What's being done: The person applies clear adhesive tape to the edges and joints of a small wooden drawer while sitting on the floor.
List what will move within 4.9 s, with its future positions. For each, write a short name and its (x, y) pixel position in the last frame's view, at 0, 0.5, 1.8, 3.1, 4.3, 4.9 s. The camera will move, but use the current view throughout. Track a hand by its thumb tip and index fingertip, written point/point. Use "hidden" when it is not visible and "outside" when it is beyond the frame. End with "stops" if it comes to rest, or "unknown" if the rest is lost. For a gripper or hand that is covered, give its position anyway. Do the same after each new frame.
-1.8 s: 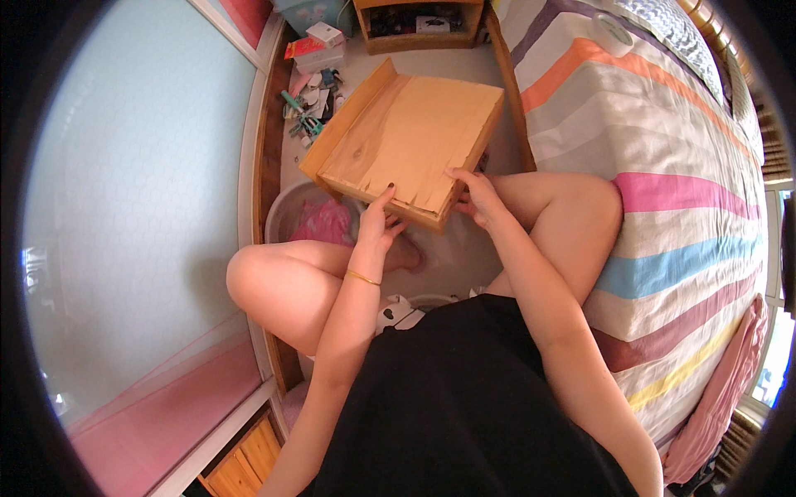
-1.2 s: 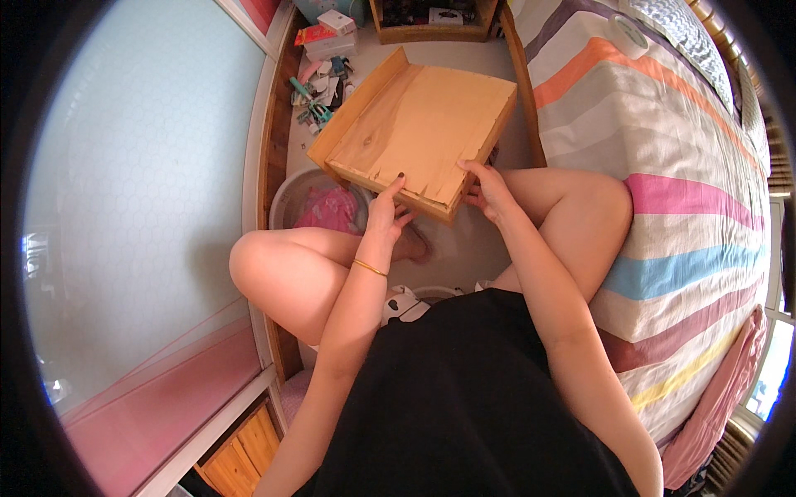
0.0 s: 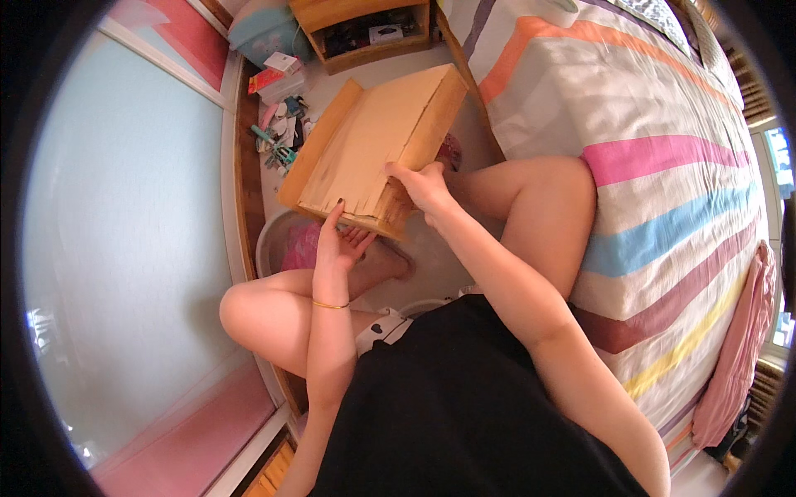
left hand: (342, 201)/(355, 213) (334, 199)/(350, 208) (349, 199)/(358, 210) (364, 203)/(373, 214) (391, 208)/(399, 212) (388, 208)/(395, 211)
right hand: (387, 168)/(420, 165) (375, 162)/(415, 158) (398, 162)/(426, 162) (398, 207)/(406, 214) stops

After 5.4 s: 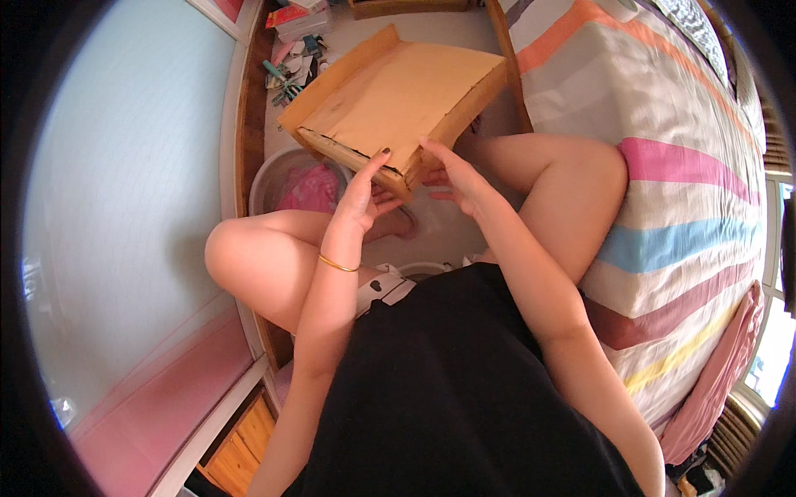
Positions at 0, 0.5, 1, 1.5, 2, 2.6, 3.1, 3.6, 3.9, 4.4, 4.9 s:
small wooden drawer: (398, 106) (397, 104) (395, 102) (394, 102) (392, 103) (396, 104) (384, 97) (383, 52) (375, 31) (404, 103) (406, 109)
left hand: (386, 154)/(389, 162) (382, 152)/(388, 164) (391, 156)/(393, 165) (404, 160)/(405, 167) (405, 158)/(408, 164) (353, 133)/(356, 146) (358, 145)/(362, 150) (369, 117)/(380, 116) (363, 98)/(375, 99) (410, 166)/(409, 170) (413, 171)/(411, 172)
right hand: (425, 140)/(421, 161) (425, 139)/(419, 161) (417, 146)/(422, 162) (427, 148)/(428, 162) (427, 151)/(428, 160) (430, 153)/(435, 162) (446, 140)/(455, 142) (485, 76)/(475, 78) (482, 42)/(473, 48) (497, 141)/(484, 130) (487, 150)/(483, 139)

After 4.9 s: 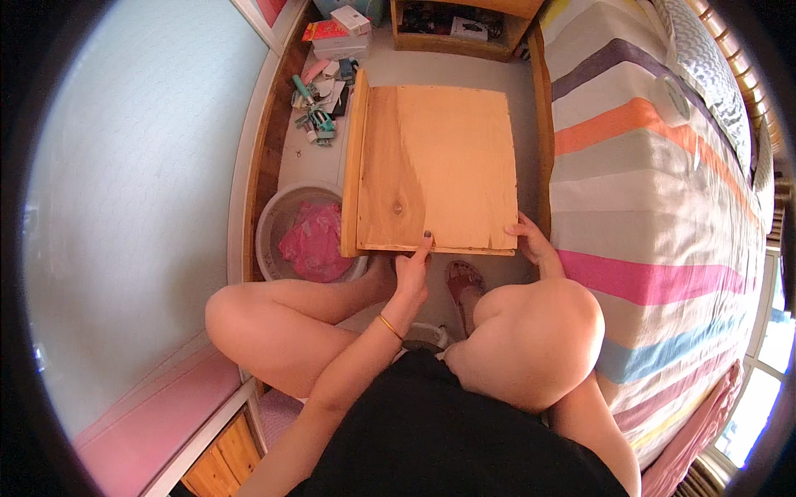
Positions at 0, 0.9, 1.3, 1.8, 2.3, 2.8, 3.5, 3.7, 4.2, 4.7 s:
small wooden drawer: (433, 166) (435, 130) (435, 128) (437, 128) (437, 129) (438, 127) stops
left hand: (429, 236)/(426, 234) (432, 185)/(429, 188) (431, 187)/(427, 189) (432, 184)/(430, 187) (407, 184)/(408, 191) (403, 184)/(407, 191) (408, 179)/(403, 184) (407, 178)/(405, 183) (454, 205)/(446, 203) (660, 121)/(683, 103)
right hand: (506, 226)/(502, 208) (502, 185)/(505, 187) (495, 189)/(499, 187) (499, 186)/(501, 185) (500, 185)/(501, 185) (507, 180)/(534, 171) (656, 161)/(657, 147) (676, 161)/(675, 147) (709, 205)/(710, 203) (688, 177)/(685, 188)

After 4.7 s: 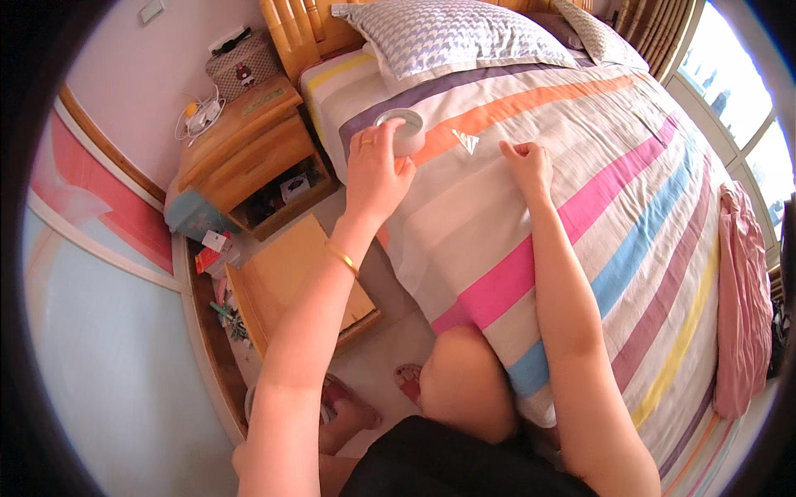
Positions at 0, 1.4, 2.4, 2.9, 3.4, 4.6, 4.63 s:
roll of clear tape: (400, 132) (196, 390) outside (215, 400) (292, 299) (291, 307) (291, 307)
strip of clear tape: (470, 140) (239, 358) (234, 423) (233, 444) (319, 398) (338, 378) (339, 377)
left hand: (404, 158)/(401, 124) (208, 394)/(208, 378) outside (254, 423)/(245, 408) (308, 307)/(310, 288) (307, 345)/(324, 349) (305, 344)/(322, 347)
right hand: (502, 146)/(514, 155) (314, 292)/(341, 274) outside (361, 388)/(376, 391) (377, 362)/(377, 358) (370, 357)/(371, 353) (370, 358)/(371, 355)

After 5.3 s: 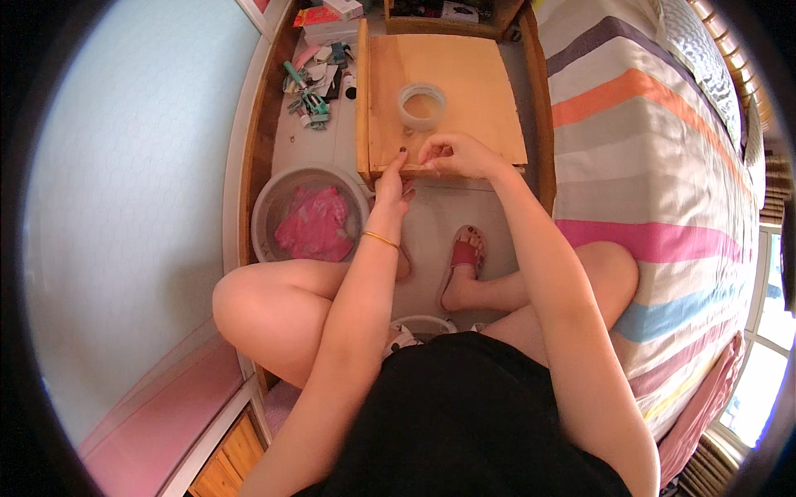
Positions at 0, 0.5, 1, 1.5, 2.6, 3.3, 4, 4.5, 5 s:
right hand: (430, 165)/(427, 162) (418, 157)/(413, 154) (420, 157)/(416, 150) (421, 158)/(419, 138) (416, 170)/(450, 145) (418, 173)/(447, 145) (426, 180)/(439, 149) (419, 171)/(445, 142) (427, 175)/(431, 151)

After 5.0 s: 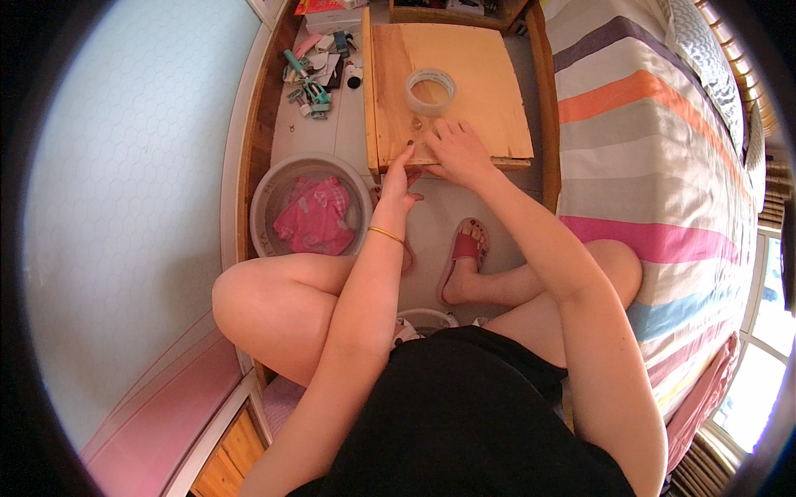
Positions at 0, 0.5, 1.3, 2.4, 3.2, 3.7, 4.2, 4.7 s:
roll of clear tape: (430, 92) (430, 92) (430, 92) (430, 92) (455, 90) (459, 159) (464, 268) (462, 283)
left hand: (411, 142)/(415, 151) (414, 146)/(413, 154) (420, 153)/(405, 164) (430, 158)/(413, 162) (445, 173)/(411, 176) (445, 194)/(446, 156) (432, 286)/(425, 286) (421, 297)/(420, 302)
right hand: (431, 167)/(435, 143) (439, 157)/(457, 146) (434, 137)/(461, 132) (464, 115)/(473, 94) (449, 109)/(459, 96) (476, 188)/(473, 169) (569, 231)/(550, 174) (527, 271)/(500, 246)

